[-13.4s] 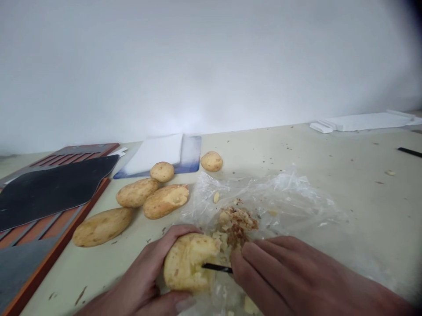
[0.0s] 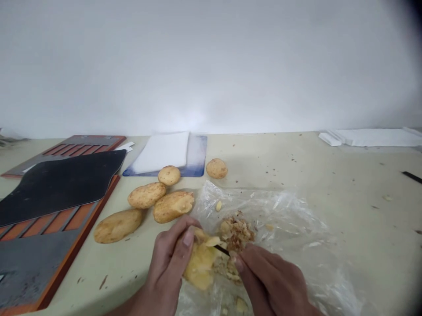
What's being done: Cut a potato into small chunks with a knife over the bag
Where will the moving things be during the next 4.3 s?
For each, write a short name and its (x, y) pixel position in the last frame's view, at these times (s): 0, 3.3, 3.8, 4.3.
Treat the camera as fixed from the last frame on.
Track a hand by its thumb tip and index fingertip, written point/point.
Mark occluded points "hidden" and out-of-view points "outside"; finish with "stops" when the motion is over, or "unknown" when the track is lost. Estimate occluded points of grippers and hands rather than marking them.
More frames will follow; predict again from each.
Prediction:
partly cut yellow potato: (200, 260) (201, 274) (207, 272) (187, 243)
small black knife: (224, 251) (227, 276) (231, 274) (234, 239)
left hand: (191, 229)/(198, 235) (200, 245)/(205, 239) (212, 239)/(215, 243) (192, 211)/(197, 223)
right hand: (245, 260)/(238, 283) (209, 309)/(226, 284) (241, 281)/(242, 301) (261, 250)/(253, 264)

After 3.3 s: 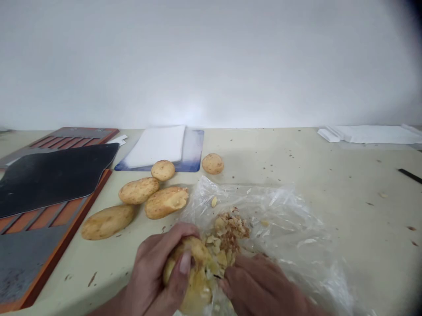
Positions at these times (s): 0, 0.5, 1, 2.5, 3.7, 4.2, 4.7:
partly cut yellow potato: (191, 275) (199, 272) (179, 242) (196, 261) (201, 269) (188, 275) hidden
small black knife: (218, 277) (224, 273) (227, 238) hidden (220, 257) (216, 277) (217, 270)
left hand: (191, 245)/(198, 238) (205, 238)/(209, 241) (184, 209)/(191, 220) (197, 227)/(205, 238) (210, 232)/(210, 238) (200, 249)/(190, 272) unknown
right hand: (197, 315)/(217, 285) (233, 281)/(235, 300) (255, 250)/(247, 263) unknown

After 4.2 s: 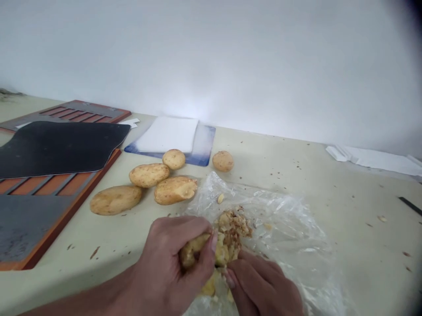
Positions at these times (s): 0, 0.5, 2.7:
partly cut yellow potato: (200, 260) hidden (205, 266)
right hand: (228, 269)/(229, 289) (228, 246)/(237, 286) unknown

